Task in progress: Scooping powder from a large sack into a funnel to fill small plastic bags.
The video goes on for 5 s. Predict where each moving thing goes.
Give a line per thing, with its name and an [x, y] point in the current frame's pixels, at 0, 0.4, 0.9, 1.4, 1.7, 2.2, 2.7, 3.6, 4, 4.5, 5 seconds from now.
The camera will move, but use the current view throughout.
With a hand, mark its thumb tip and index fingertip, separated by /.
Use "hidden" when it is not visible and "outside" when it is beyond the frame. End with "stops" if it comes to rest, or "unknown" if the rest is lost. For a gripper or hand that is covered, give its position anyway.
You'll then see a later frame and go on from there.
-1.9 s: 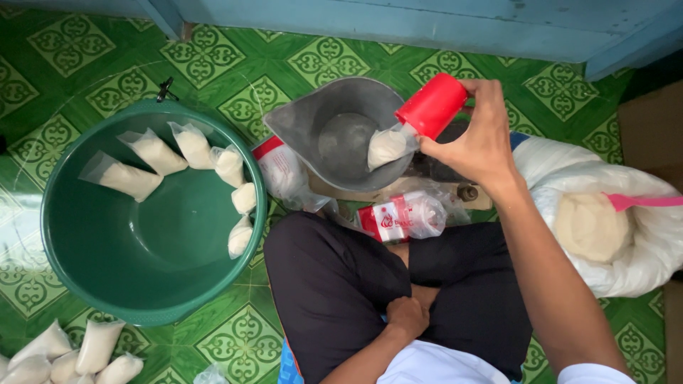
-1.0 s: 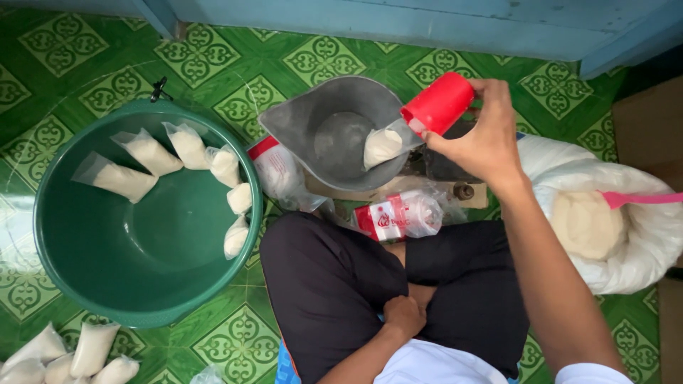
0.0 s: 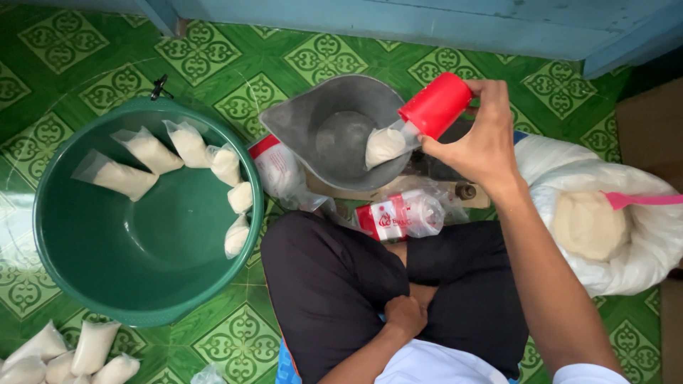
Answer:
red plastic cup: [437, 106] [438, 105] [457, 105] [442, 106] [441, 105] [438, 105] [447, 106] [457, 106] [448, 105] [435, 107] [428, 110]
right hand: [426, 136]/[467, 86] [426, 133]/[471, 87] [458, 126]/[490, 91] [431, 136]/[474, 90] [428, 135]/[472, 89] [424, 135]/[470, 91] [438, 133]/[480, 91] [470, 122]/[486, 94] [438, 132]/[482, 90] [424, 137]/[469, 90] [420, 140]/[460, 87]

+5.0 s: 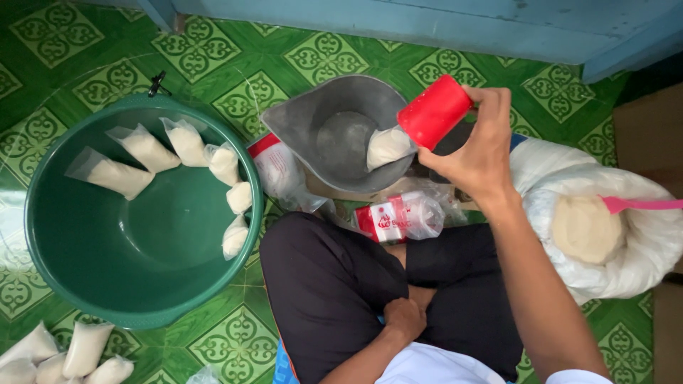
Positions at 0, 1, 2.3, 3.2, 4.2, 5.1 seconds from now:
red plastic cup: [434, 112] [550, 200] outside [662, 269] [664, 240] [486, 120]
left hand: [419, 309]/[407, 319] [410, 319]/[395, 322] [401, 328]/[384, 329] [414, 329]/[395, 333] [411, 325]/[395, 331] [424, 316]/[410, 320]
right hand: [425, 142]/[467, 89] [575, 211]/[568, 196] [670, 281]/outside [671, 275]/[672, 279] outside/[680, 245] [485, 133]/[521, 106]

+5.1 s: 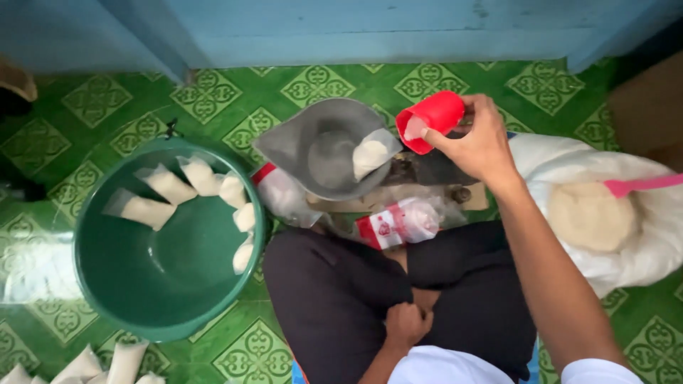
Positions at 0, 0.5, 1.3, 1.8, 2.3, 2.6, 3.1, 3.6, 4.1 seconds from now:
red plastic cup: [430, 121] [402, 116] [397, 114] [401, 112] [400, 113] [400, 112] [409, 114] [398, 113] [398, 112]
right hand: [430, 133]/[460, 104] [393, 136]/[429, 101] [389, 138]/[427, 99] [392, 137]/[430, 98] [392, 136]/[428, 97] [393, 137]/[428, 95] [413, 129]/[435, 98] [388, 135]/[427, 97] [391, 138]/[423, 96]

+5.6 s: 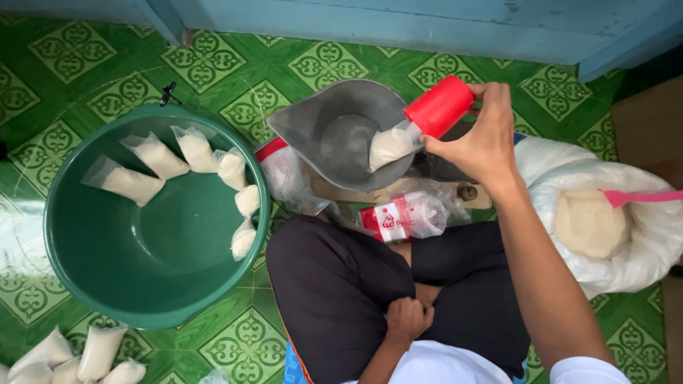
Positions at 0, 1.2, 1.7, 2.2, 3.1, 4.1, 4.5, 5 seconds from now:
red plastic cup: [439, 107] [443, 106] [439, 106] [437, 106] [432, 109] [425, 111] [446, 108] [526, 166]
right hand: [429, 134]/[471, 92] [432, 131]/[477, 93] [426, 132]/[472, 93] [425, 133]/[470, 91] [420, 135]/[464, 95] [413, 138]/[455, 91] [446, 124]/[476, 95] [550, 176]/[543, 160]

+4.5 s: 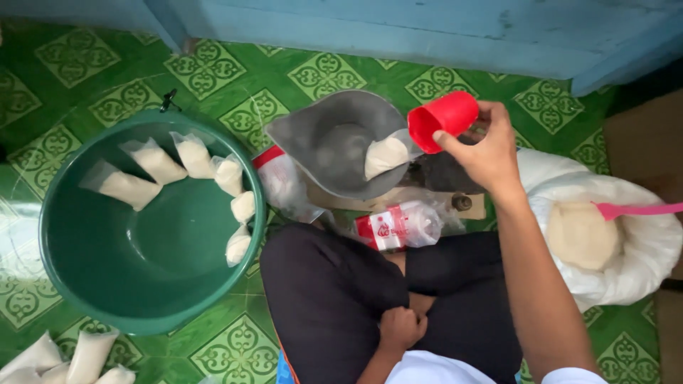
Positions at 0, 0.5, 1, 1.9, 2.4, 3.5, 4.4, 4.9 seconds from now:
red plastic cup: [443, 121] [522, 178] [651, 269] outside [647, 260] [676, 260] [515, 144] [446, 122]
left hand: [421, 317]/[408, 322] [413, 325]/[403, 328] [411, 332]/[398, 339] [400, 330]/[386, 337] [399, 332]/[384, 340] [398, 329]/[385, 337] [418, 320]/[401, 332] [421, 316]/[408, 325]
right hand: [443, 136]/[472, 108] [545, 188]/[539, 172] [644, 273]/[675, 282] [655, 278]/outside [630, 253]/[649, 270] outside [525, 156]/[543, 135] [444, 143]/[475, 104]

